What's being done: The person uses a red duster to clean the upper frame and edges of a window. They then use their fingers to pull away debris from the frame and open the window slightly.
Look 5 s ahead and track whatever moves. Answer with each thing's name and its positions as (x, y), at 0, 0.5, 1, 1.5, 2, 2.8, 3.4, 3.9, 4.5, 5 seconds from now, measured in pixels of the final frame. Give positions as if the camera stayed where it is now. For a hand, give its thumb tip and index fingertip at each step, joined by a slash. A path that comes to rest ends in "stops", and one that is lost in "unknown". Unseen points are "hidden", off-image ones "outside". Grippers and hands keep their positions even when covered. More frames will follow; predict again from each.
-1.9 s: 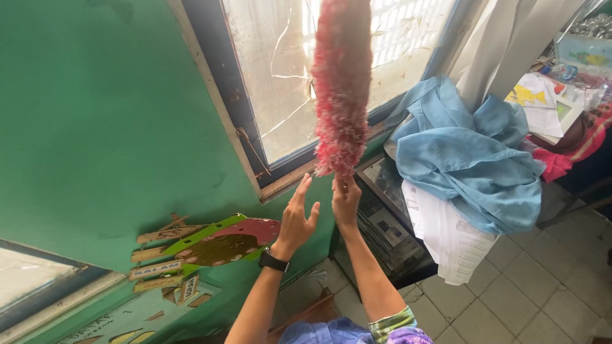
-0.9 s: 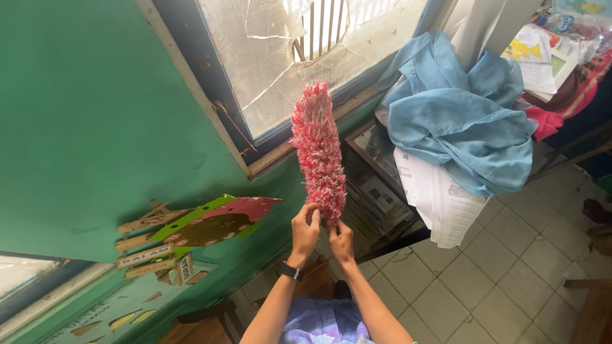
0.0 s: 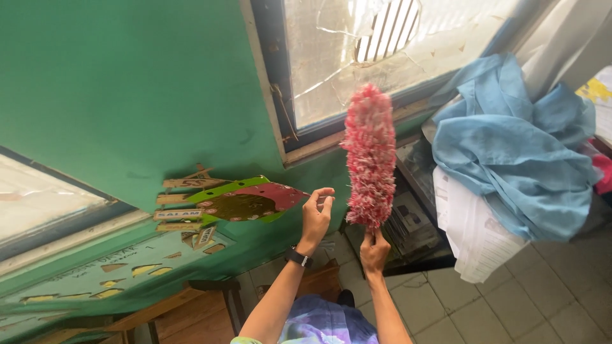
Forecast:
red fluffy duster: (370, 159) (341, 84) (294, 47) (300, 33) (300, 65) (304, 60) (293, 62) (318, 42) (297, 20) (293, 49)
left hand: (329, 197)/(333, 189) (305, 166)/(307, 156) (274, 132)/(254, 109) (239, 58)/(228, 19) (239, 56)/(222, 16) (248, 99)/(229, 63) (252, 98)/(239, 60) (254, 97)/(243, 62) stops
right hand: (370, 231)/(367, 223) (355, 180)/(352, 189) (323, 157)/(314, 149) (331, 151)/(322, 141) (328, 171)/(322, 174) (331, 171)/(323, 172) (315, 167)/(309, 157) (332, 157)/(324, 150) (325, 140)/(322, 114) (328, 163)/(324, 142)

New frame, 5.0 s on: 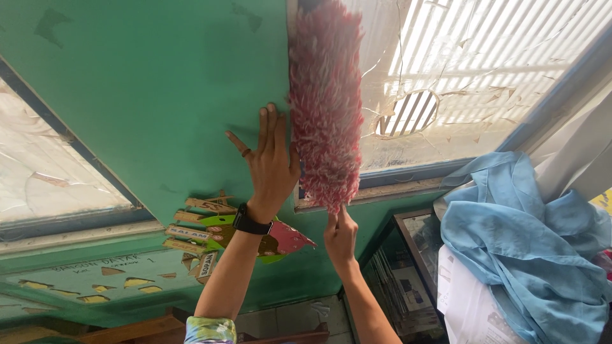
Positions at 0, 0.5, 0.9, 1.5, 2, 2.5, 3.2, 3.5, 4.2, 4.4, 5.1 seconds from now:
red fluffy duster: (326, 111) (327, 146) (378, 132) (352, 165) (339, 178) (337, 179) (342, 183) (345, 185) (342, 190) (339, 184) (349, 185)
left hand: (289, 142)/(285, 114) (295, 146)/(289, 119) (299, 151)/(293, 124) (301, 158)/(302, 149) (304, 159)/(305, 150) (305, 161)/(308, 145) (325, 147)/(319, 138) (328, 154)/(325, 136) (334, 169)/(342, 159) (331, 161)/(330, 145) (339, 156)/(328, 139)
right hand: (337, 213)/(337, 192) (337, 233)/(332, 231) (358, 226)/(361, 210) (350, 245)/(344, 245) (346, 254)/(344, 243) (350, 257)/(350, 242) (356, 257)/(358, 247) (365, 262)/(361, 259) (363, 263)/(366, 280) (362, 256)/(361, 267) (382, 261)/(373, 257)

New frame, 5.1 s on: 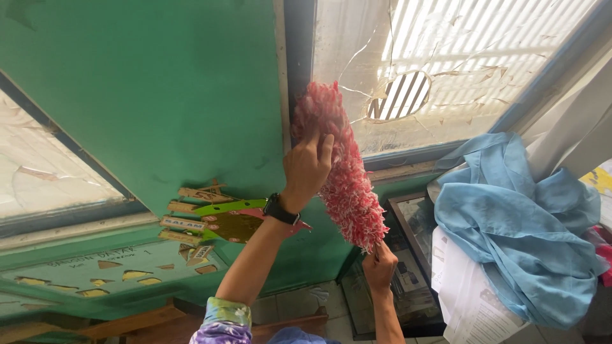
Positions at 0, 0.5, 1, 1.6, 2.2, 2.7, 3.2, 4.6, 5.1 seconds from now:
red fluffy duster: (342, 169) (340, 159) (343, 162) (351, 145) (346, 124) (354, 168) (341, 173) (346, 192) (365, 191)
left hand: (331, 139)/(319, 122) (334, 122)/(323, 122) (338, 133)/(317, 119) (350, 129)/(324, 90) (341, 95)/(324, 116) (344, 165)/(330, 140) (329, 172)/(317, 150) (315, 170)/(308, 159) (303, 165)/(300, 154)
right hand: (376, 244)/(367, 240) (371, 231)/(365, 237) (371, 236)/(365, 237) (371, 230)/(368, 240) (369, 211)/(364, 223) (372, 243)/(367, 252) (374, 241)/(370, 242) (383, 248)/(382, 251) (397, 250)/(396, 253)

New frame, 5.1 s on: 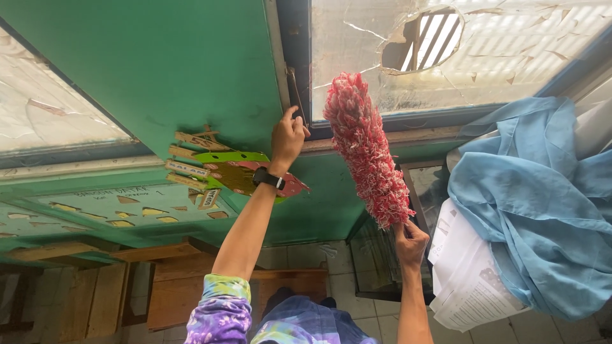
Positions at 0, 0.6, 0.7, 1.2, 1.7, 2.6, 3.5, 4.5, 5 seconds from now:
red fluffy duster: (367, 153) (367, 155) (365, 156) (340, 142) (336, 143) (339, 148) (345, 155) (336, 153) (342, 155)
thin metal window hook rod: (298, 99) (306, 107) (301, 107) (287, 109) (286, 109) (281, 110) stops
left hand: (300, 119)/(299, 108) (309, 118)/(309, 120) (303, 122)/(304, 126) (286, 128)/(289, 133) (288, 128)/(290, 134) (289, 127)/(291, 131) (285, 126)/(289, 131) stops
right hand: (393, 218)/(391, 221) (396, 220)/(393, 224) (395, 221)/(393, 224) (378, 208)/(378, 211) (374, 204)/(374, 211) (379, 206)/(377, 210) (384, 214)/(384, 224) (372, 212)/(371, 221) (382, 218)/(380, 226)

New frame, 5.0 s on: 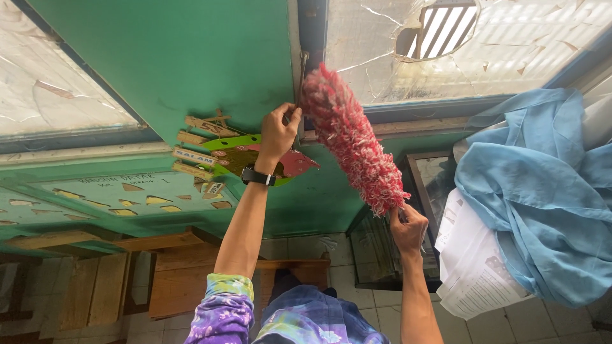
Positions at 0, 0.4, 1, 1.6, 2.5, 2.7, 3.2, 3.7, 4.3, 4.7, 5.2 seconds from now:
red fluffy duster: (353, 141) (350, 153) (350, 136) (352, 130) (354, 151) (363, 151) (356, 152) (364, 157) (356, 161) (380, 156) (383, 159)
right hand: (393, 204)/(390, 212) (385, 209)/(386, 214) (384, 199)/(385, 207) (390, 197)/(387, 203) (393, 208)/(394, 208) (401, 208)/(402, 210) (395, 210)/(395, 212) (409, 212)/(410, 211) (401, 212)/(403, 209) (424, 213)/(424, 213) (423, 214)/(423, 215)

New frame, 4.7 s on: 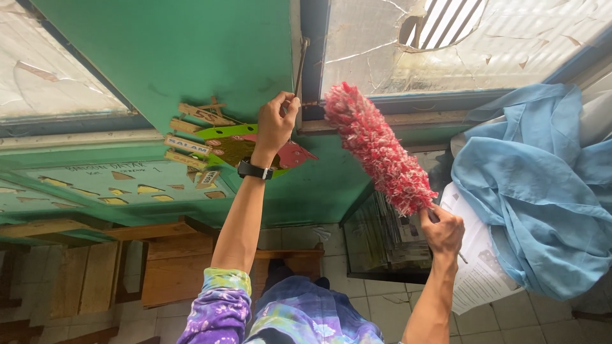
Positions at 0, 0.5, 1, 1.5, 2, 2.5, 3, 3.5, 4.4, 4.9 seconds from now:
red fluffy duster: (380, 149) (382, 153) (355, 155) (368, 154) (413, 156) (361, 156) (430, 158) (354, 156) (378, 154) (372, 156)
right hand: (421, 207)/(422, 207) (420, 208)/(421, 209) (396, 205)/(396, 206) (408, 212)/(408, 214) (442, 217)/(441, 220) (399, 212)/(399, 213) (450, 226)/(451, 227) (392, 213)/(391, 215) (407, 217)/(405, 218) (404, 212)/(405, 213)

